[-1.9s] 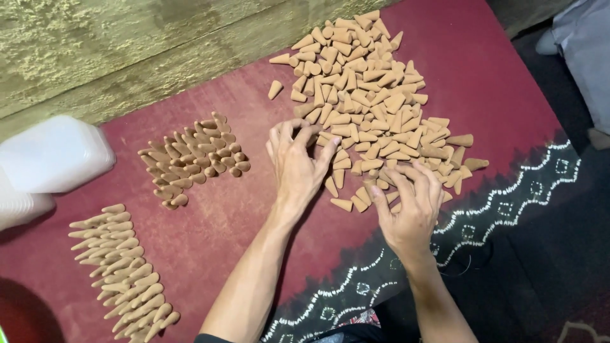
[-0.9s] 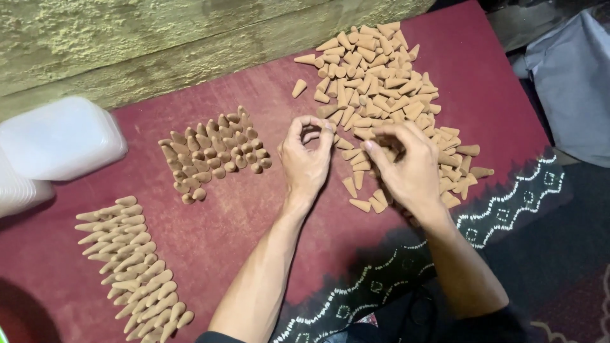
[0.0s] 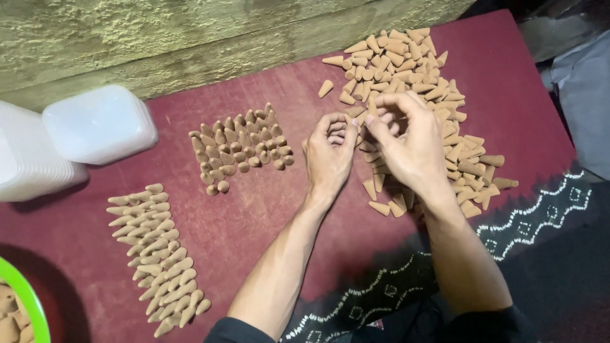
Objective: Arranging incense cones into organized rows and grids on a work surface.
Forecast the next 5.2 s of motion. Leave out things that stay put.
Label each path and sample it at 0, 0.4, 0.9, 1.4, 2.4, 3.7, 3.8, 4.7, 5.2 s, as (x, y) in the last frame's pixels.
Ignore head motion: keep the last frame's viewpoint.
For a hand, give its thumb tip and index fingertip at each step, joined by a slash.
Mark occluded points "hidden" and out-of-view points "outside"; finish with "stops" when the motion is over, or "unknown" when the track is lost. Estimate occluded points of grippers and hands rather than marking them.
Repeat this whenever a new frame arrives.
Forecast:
brown incense cone: (349, 120) (348, 122) (349, 125) (246, 164) (231, 172) (234, 171) (233, 170) (232, 180) (232, 180)
brown incense cone: (372, 108) (353, 177) (348, 185) (311, 195) (274, 179) (270, 160) (270, 158) (279, 164) (279, 164)
left hand: (353, 121)/(349, 118) (354, 124)/(349, 121) (359, 134)/(357, 128) (251, 183)/(249, 175) (228, 193)/(227, 188) (233, 191)/(223, 178) (233, 190)/(222, 175) (354, 117)/(352, 103) (350, 79)/(344, 55)
right hand: (370, 120)/(373, 105) (357, 183)/(363, 172) (366, 191)/(361, 182) (316, 205)/(314, 197) (268, 199)/(272, 192) (261, 180)/(268, 164) (261, 180)/(269, 162) (404, 79)/(418, 69) (385, 50)/(384, 38)

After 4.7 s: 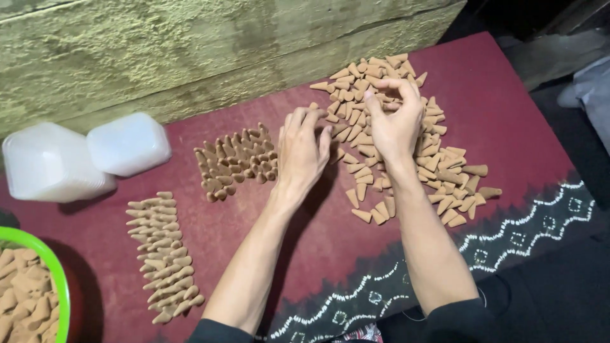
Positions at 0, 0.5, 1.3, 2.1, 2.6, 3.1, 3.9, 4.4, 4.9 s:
brown incense cone: hidden hidden hidden hidden hidden hidden (343, 129) (352, 146) (288, 218)
brown incense cone: hidden hidden hidden hidden hidden hidden (390, 66) (374, 111) (315, 215)
left hand: (328, 132)/(326, 120) (332, 101)/(326, 81) (334, 80)/(331, 87) (339, 95)/(336, 91) (336, 89)/(334, 85) (342, 100)/(340, 92) (359, 136)/(353, 131) (356, 153)/(352, 145) (299, 231)/(293, 210)
right hand: (366, 97)/(377, 88) (359, 75)/(357, 65) (346, 82)/(349, 79) (417, 74)/(414, 73) (423, 72)/(419, 73) (426, 87)/(424, 83) (392, 69)/(390, 71) (383, 115)/(379, 105) (321, 214)/(317, 211)

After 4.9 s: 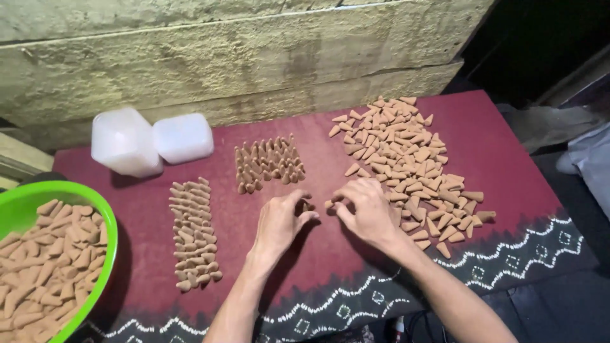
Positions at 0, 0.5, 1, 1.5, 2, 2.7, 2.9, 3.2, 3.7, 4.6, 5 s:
brown incense cone: (307, 205) (293, 222) (289, 223) (280, 220) (279, 220) (263, 182) (260, 180) (259, 178) (260, 178) (264, 181) (265, 182)
brown incense cone: (330, 205) (312, 219) (309, 217) (307, 217) (307, 218) (271, 177) (269, 173) (269, 172) (268, 172) (278, 177) (278, 177)
left hand: (315, 217)/(312, 199) (303, 232)/(295, 209) (291, 228)/(291, 220) (277, 227)/(282, 218) (279, 226)/(276, 219) (262, 187)/(259, 183) (262, 184)/(257, 180) (262, 181)/(258, 178) (263, 182)/(257, 179) (283, 184)/(276, 175) (347, 203)/(346, 187)
right hand: (336, 204)/(332, 201) (315, 223)/(310, 216) (312, 219)/(308, 207) (309, 219)/(305, 215) (309, 221)/(306, 217) (273, 181)/(276, 177) (273, 178)/(275, 173) (272, 178)/(274, 173) (271, 178)/(272, 172) (318, 196)/(320, 188) (398, 207)/(408, 197)

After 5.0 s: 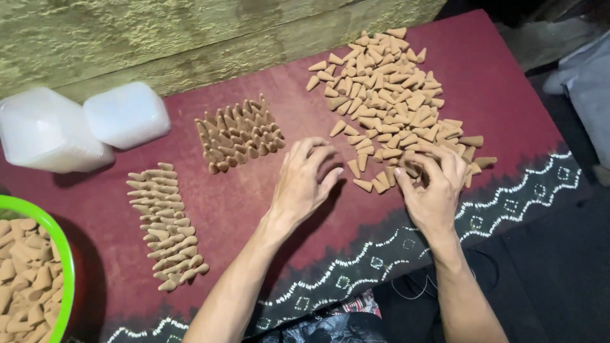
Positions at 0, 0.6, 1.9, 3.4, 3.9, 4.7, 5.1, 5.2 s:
left hand: (338, 172)/(336, 154) (352, 124)/(356, 101) (356, 110)/(349, 90) (349, 102)/(341, 84) (347, 94)/(335, 95) (341, 94)/(337, 94) (340, 87)/(340, 82) (346, 88)/(346, 83)
right hand: (396, 170)/(408, 158) (402, 173)/(419, 161) (401, 170)/(420, 159) (406, 171)/(425, 160) (405, 170)/(423, 161) (444, 162)/(456, 156) (459, 130)/(459, 119) (453, 127)/(448, 118)

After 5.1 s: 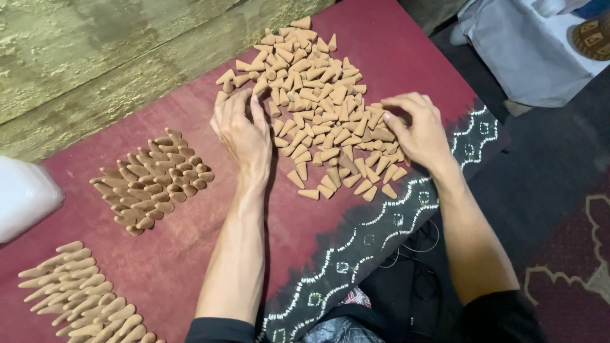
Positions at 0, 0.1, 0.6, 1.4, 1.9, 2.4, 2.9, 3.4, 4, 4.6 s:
tan incense cone: hidden hidden (383, 117) (421, 181) (409, 205) (402, 207) (366, 224) (283, 242) (204, 235) (192, 206)
brown incense cone: hidden hidden hidden hidden hidden (371, 181) (346, 196) (268, 226) (145, 244) (118, 254)
left hand: (254, 99)/(253, 94) (261, 100)/(259, 94) (297, 115)/(298, 111) (378, 183)/(367, 164) (382, 189)/(364, 169) (382, 190)/(367, 182) (362, 206)/(353, 198) (285, 229)/(271, 206) (159, 238)/(147, 235) (127, 252)/(119, 249)
right hand: (386, 116)/(383, 104) (380, 114)/(373, 106) (386, 124)/(382, 114) (427, 188)/(429, 179) (416, 204)/(418, 199) (405, 201)/(403, 193) (367, 218)/(365, 198) (285, 230)/(278, 211) (212, 223)/(211, 208) (201, 196)/(197, 190)

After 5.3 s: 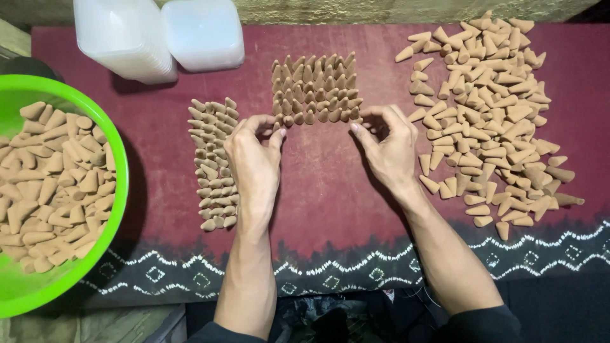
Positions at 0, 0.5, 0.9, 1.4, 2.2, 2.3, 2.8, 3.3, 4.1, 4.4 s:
tan incense cone: hidden hidden hidden hidden hidden hidden hidden hidden (554, 211) (567, 213)
left hand: (284, 133)/(278, 123) (283, 137)/(275, 126) (285, 137)/(280, 130) (287, 140)/(280, 129) (295, 144)/(272, 116) (293, 141)/(268, 109) (345, 133)/(332, 103) (450, 183)/(459, 155) (444, 124)/(446, 109) (437, 135)/(444, 108)
right hand: (353, 125)/(359, 115) (351, 130)/(361, 118) (352, 129)/(360, 119) (351, 131)/(360, 117) (353, 133)/(360, 118) (352, 133)/(361, 118) (392, 136)/(402, 110) (580, 189)/(603, 180) (552, 220)/(563, 216) (563, 220)/(577, 218)

